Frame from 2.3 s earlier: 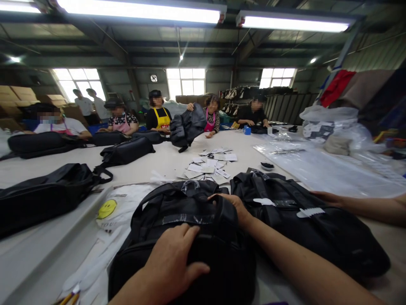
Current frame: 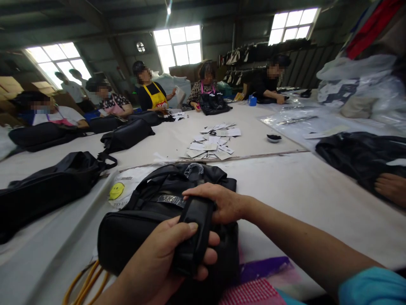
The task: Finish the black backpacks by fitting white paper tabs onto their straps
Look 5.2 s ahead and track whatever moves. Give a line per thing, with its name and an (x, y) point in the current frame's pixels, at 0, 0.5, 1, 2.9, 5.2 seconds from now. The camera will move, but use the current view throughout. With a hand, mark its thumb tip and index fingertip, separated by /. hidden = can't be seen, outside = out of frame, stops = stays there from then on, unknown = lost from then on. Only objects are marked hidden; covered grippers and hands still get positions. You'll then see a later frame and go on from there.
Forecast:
black backpack: (168, 230) (174, 228) (178, 230) (164, 234) (162, 204)
left hand: (201, 224)/(206, 222) (180, 212)/(186, 208) (182, 192)/(190, 189) (203, 213)/(218, 228) (195, 203)/(202, 216)
right hand: (203, 218)/(183, 194) (204, 213)/(196, 190) (212, 207)/(211, 209) (203, 214)/(193, 203) (188, 156)/(189, 159)

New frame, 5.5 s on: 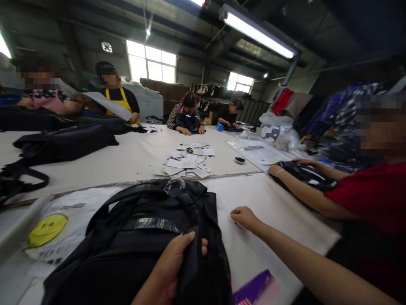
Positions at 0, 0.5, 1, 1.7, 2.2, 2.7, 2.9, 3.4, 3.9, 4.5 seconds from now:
black backpack: (146, 247) (161, 242) (179, 257) (195, 200) (178, 217) (159, 274) (157, 272) (158, 276) stops
white paper tab: hidden (230, 207) (229, 215) hidden hidden hidden (239, 244) (196, 240) (211, 236) (211, 238)
left hand: (197, 233)/(203, 241) (204, 238)/(208, 241) (204, 230)/(209, 232) unknown
right hand: (232, 213)/(230, 216) (236, 211)/(235, 212) (235, 214)/(234, 219) (221, 235)/(225, 235) (215, 232)/(227, 237) unknown

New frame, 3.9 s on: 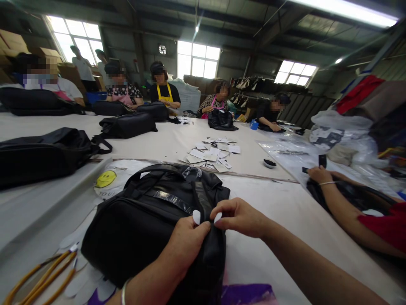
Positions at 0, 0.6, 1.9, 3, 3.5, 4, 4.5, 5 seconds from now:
black backpack: (154, 229) (154, 229) (158, 228) (161, 225) (160, 228) (158, 224) (160, 222) (163, 231)
left hand: (213, 222)/(216, 226) (214, 225)/(216, 229) (204, 214)/(202, 223) (214, 258)/(204, 269) (248, 246)/(246, 265) (177, 217)/(175, 208) (172, 202)/(172, 189) (208, 223)/(220, 213)
right hand: (216, 227)/(211, 220) (210, 219)/(198, 213) (205, 214)/(206, 216) (226, 227)/(216, 212) (214, 230)/(204, 220) (227, 224)/(223, 211) (233, 214)/(225, 227) (216, 216)/(212, 219)

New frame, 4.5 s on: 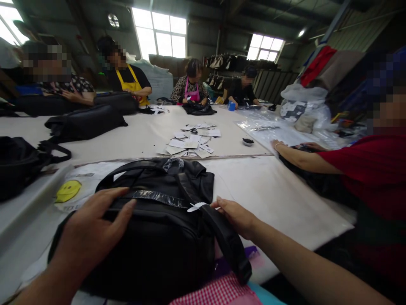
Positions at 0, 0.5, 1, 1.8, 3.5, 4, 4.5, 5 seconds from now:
black backpack: (136, 227) (145, 233) (138, 232) (138, 233) (140, 226) (149, 236) (170, 263) (178, 247)
white paper tab: (198, 207) (197, 208) (197, 202) (197, 207) (207, 218) (207, 218) hidden hidden
white paper tab: hidden hidden hidden hidden hidden (226, 175) (171, 171) (167, 212)
left hand: (147, 203)/(145, 189) (192, 213)/(203, 200) (202, 216)/(204, 204) (198, 211)/(200, 210) (118, 189)/(118, 183) (76, 234)/(68, 222) (105, 256)/(93, 259) (53, 271)/(63, 259)
right hand: (215, 198)/(210, 211) (201, 203)/(197, 207) (203, 201)/(200, 205) (199, 209)/(195, 206) (229, 190)/(231, 189) (230, 185)/(229, 187) (180, 193)/(183, 192) (183, 222)/(182, 225)

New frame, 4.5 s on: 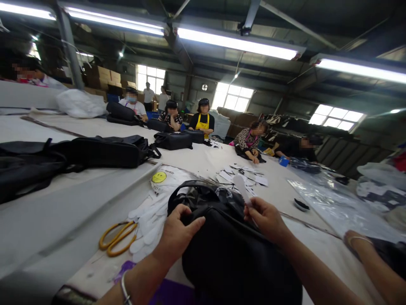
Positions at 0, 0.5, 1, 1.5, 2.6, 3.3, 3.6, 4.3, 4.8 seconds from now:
black backpack: (232, 250) (226, 252) (229, 253) (217, 236) (228, 235) (224, 231) (226, 231) (228, 236) (226, 230)
white paper tab: (242, 190) (224, 219) (228, 213) (248, 200) (223, 178) (226, 176) (232, 170) (244, 158) (241, 164)
left hand: (201, 218)/(190, 217) (165, 213)/(164, 211) (173, 210)/(174, 209) (195, 174)/(196, 168) (216, 195)/(211, 193) (205, 187)/(200, 195) (209, 192)/(203, 199) (211, 195)/(216, 207) (204, 209)/(200, 215)
right hand: (245, 207)/(245, 209) (235, 234)/(233, 237) (233, 229)/(234, 236) (233, 208)/(235, 209) (223, 160)/(224, 164) (226, 158)/(225, 162) (228, 156)/(227, 159) (229, 155)/(228, 158) (228, 161)/(226, 165)

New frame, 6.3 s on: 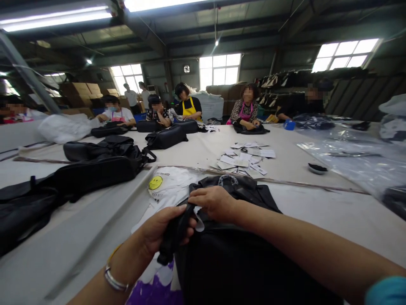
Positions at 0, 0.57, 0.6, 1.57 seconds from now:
right hand: (202, 207)/(187, 207) (206, 209)/(204, 207) (206, 210)/(206, 210) (209, 214)/(205, 213)

